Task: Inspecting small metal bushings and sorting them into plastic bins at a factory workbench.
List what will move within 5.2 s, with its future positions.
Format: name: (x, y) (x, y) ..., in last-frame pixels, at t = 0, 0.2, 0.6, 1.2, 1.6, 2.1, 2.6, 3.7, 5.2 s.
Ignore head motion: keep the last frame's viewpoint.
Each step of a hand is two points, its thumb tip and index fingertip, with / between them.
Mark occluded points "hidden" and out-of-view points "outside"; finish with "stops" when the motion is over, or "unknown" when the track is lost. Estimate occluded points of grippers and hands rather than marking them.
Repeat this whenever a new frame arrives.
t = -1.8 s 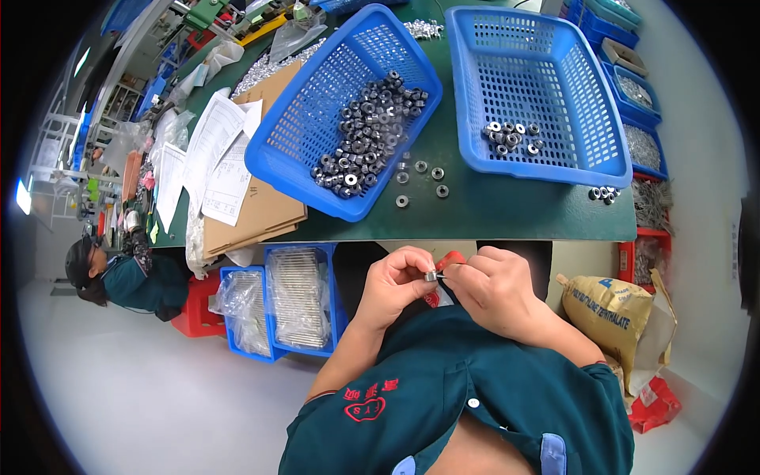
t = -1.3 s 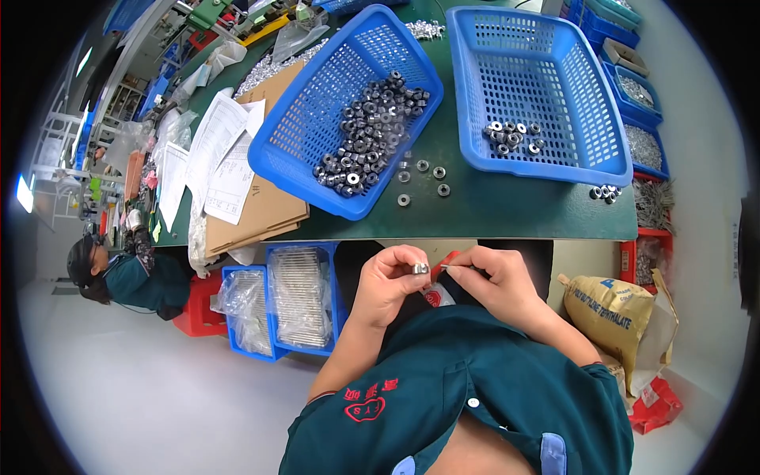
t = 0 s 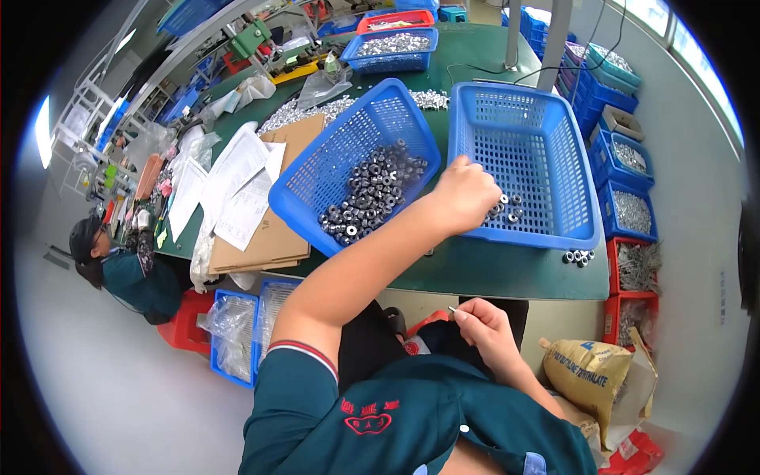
thin metal pin tool: (452, 310) (458, 309) (450, 313) (449, 316) (442, 305) (435, 312) (435, 312) (475, 298) (433, 308)
small metal bushing: (430, 248) (430, 248) (430, 248) (432, 260) (421, 296) (424, 304) (425, 306) hidden hidden
small metal bushing: (394, 253) (394, 253) (394, 253) (394, 253) (394, 253) (394, 253) (394, 253) hidden (415, 305)
left hand: (476, 206)/(482, 205) (474, 202)/(476, 204) (426, 236)/(422, 232) (430, 267)/(430, 256) (415, 300)/(415, 285) (418, 309)/(417, 296) (421, 312)/(419, 299) (477, 209)/(484, 209) (414, 311)/(411, 298)
right hand: (458, 313)/(453, 318) (463, 313)/(458, 317) (454, 317)/(451, 322) (452, 320)/(449, 325) (447, 311)/(451, 306) (440, 317)/(445, 317) (444, 314)/(438, 323) (480, 301)/(477, 304) (440, 312)/(444, 309)

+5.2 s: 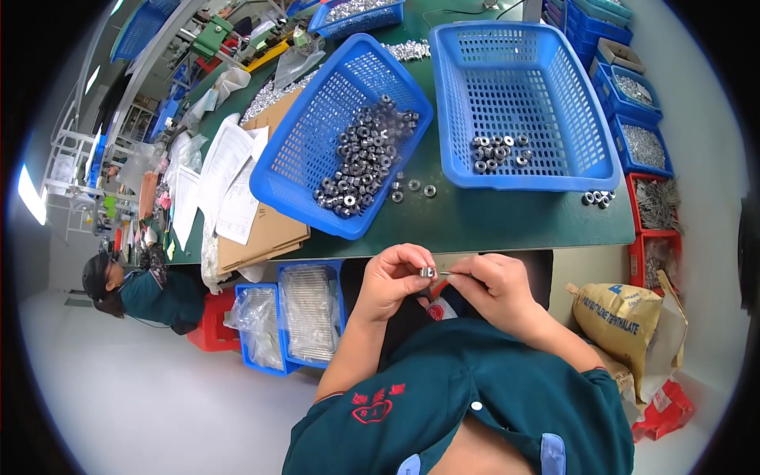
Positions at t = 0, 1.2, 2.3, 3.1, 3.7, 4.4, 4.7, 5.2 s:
thin metal pin tool: (446, 273) (440, 277) (491, 261) (472, 273) (450, 272) stops
small metal bushing: (430, 190) (430, 190) hidden (435, 208) (438, 269) (422, 264) (429, 264) (433, 260)
left hand: (427, 279)/(421, 265) (422, 282)/(421, 272) (481, 133)/(483, 133) (434, 214)/(434, 204) (430, 276)/(430, 261) (418, 270)/(420, 252) (418, 269)/(422, 252) (426, 266)/(426, 250)
right hand: (455, 277)/(459, 274) (444, 283)/(448, 278) (494, 266)/(489, 269) (478, 276)/(476, 280) (457, 277)/(462, 272) (452, 274)/(452, 276) stops

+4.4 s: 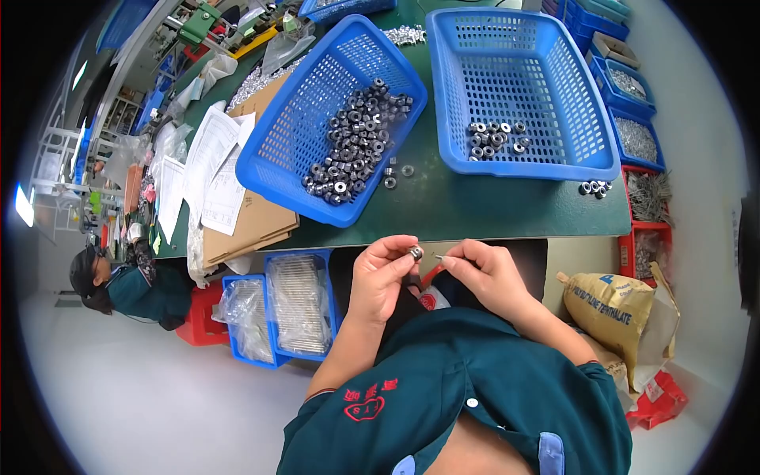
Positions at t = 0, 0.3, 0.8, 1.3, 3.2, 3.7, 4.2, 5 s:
thin metal pin tool: (439, 258) (435, 259) (440, 257) (471, 239) (460, 257) (453, 251) (453, 260) (471, 261)
small metal bushing: (417, 253) (423, 252) (425, 249) (459, 216) hidden hidden hidden hidden
small metal bushing: (407, 170) (407, 170) (407, 170) (407, 170) (433, 215) (441, 247) (442, 258) hidden
left hand: (412, 258)/(414, 240) (412, 257)/(416, 240) (420, 255)/(420, 237) (454, 221)/(458, 203) (429, 220)/(434, 208) (436, 255)/(432, 230) (435, 262)/(439, 236) (454, 246)/(479, 216)
right hand: (447, 262)/(448, 264) (440, 266)/(445, 262) (443, 263)/(450, 262) (478, 239)/(469, 258) (466, 260)/(460, 269) (459, 257)/(462, 252) (461, 261)/(457, 274) (477, 248)/(479, 241)

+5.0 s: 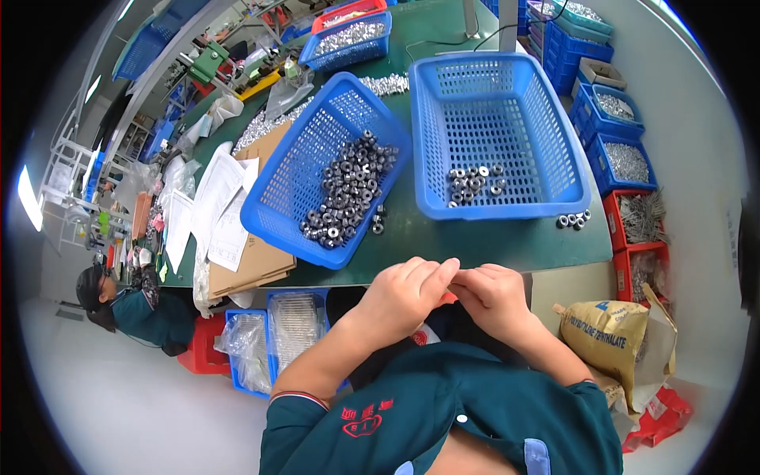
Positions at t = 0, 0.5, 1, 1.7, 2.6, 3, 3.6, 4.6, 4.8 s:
thin metal pin tool: (453, 299) (464, 299) (456, 303) (446, 306) (436, 294) (430, 302) (427, 296) (436, 298) (439, 296)
small metal bushing: (376, 228) hidden hidden (391, 242) (410, 287) (418, 296) (415, 291) (422, 287) (425, 288)
left hand: (432, 285)/(453, 258) (476, 187)/(485, 186) (382, 228)/(385, 222) (391, 247)/(388, 241) (403, 291)/(407, 276) (414, 301)/(416, 286) (408, 296)/(410, 281) (415, 292)/(418, 284) (420, 293)/(423, 286)
right hand: (456, 286)/(456, 280) (468, 306)/(471, 301) (457, 309)/(461, 303) (449, 311)/(451, 306) (440, 299)/(445, 295) (440, 302)/(443, 302) (433, 301)/(436, 303) (440, 300)/(446, 301) (444, 299)/(449, 299)

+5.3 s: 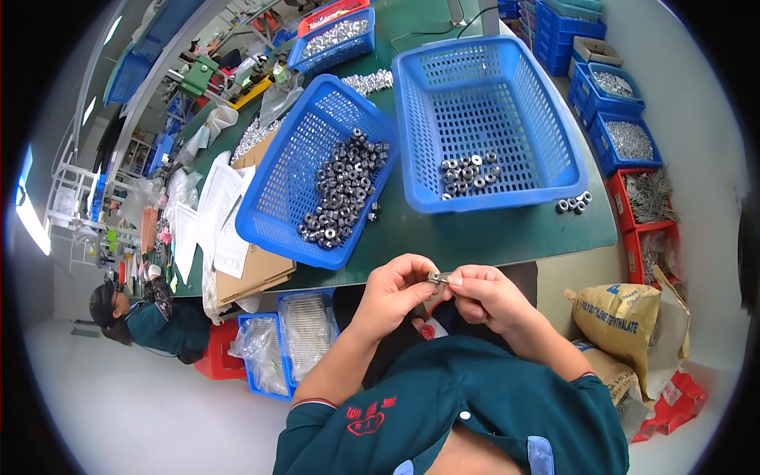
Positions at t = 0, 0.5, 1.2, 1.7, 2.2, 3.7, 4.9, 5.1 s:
thin metal pin tool: (445, 280) (454, 291) (443, 297) (442, 297) (440, 287) (440, 288) (468, 286) (464, 287)
small metal bushing: (372, 216) (372, 216) (372, 216) (387, 243) (406, 276) (425, 289) hidden hidden
left hand: (432, 286)/(434, 274) (465, 172)/(472, 170) (373, 228)/(370, 213) (379, 227)/(376, 222) (402, 280)/(401, 268) (421, 292)/(436, 269) (371, 194)/(371, 188) (383, 215)/(376, 211)
right hand: (452, 282)/(448, 298) (457, 295)/(456, 297) (448, 301)/(449, 302) (447, 303)/(448, 303) (444, 293)/(446, 287) (446, 293)/(449, 290) (471, 288)/(474, 287) (468, 289)/(471, 288)

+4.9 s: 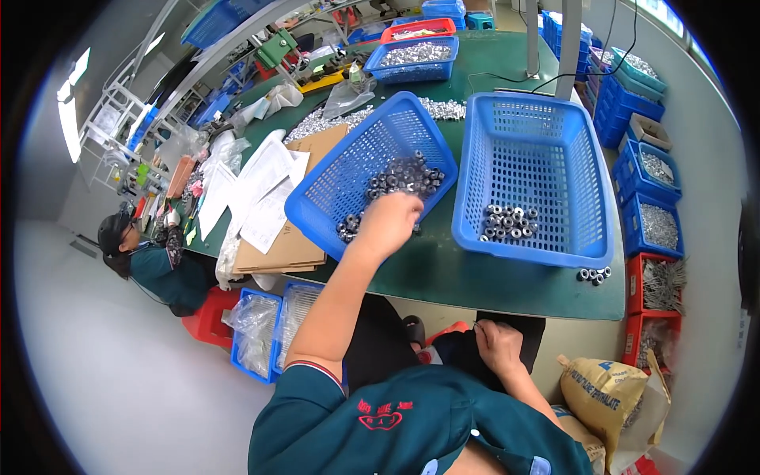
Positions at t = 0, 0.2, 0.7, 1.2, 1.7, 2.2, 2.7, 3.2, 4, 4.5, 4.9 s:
thin metal pin tool: (476, 324) (472, 325) (474, 327) (448, 322) (439, 326) (438, 329) (442, 327) (476, 312) (474, 328) (465, 330) (465, 331)
small metal bushing: (417, 228) (420, 235) (429, 245) (425, 312) (425, 323) (430, 326) (434, 325) hidden hidden hidden hidden
left hand: (416, 214)/(417, 208) (419, 236)/(413, 231) (427, 249)/(425, 238) (420, 319)/(421, 299) (423, 332)/(429, 303) (425, 332)/(434, 300) (426, 326)/(448, 296) (473, 266)/(500, 248) (409, 196)/(410, 192) (407, 227)/(399, 217) (410, 237)/(403, 226)
right hand: (478, 327)/(481, 326) (475, 327)/(478, 327) (477, 329)/(481, 330) (447, 326)/(451, 322) (443, 334)/(447, 328) (445, 332)/(442, 338) (447, 335)/(450, 333) (477, 319)/(478, 317) (475, 333)/(478, 331) (468, 334)/(470, 329) (465, 335)/(467, 330)

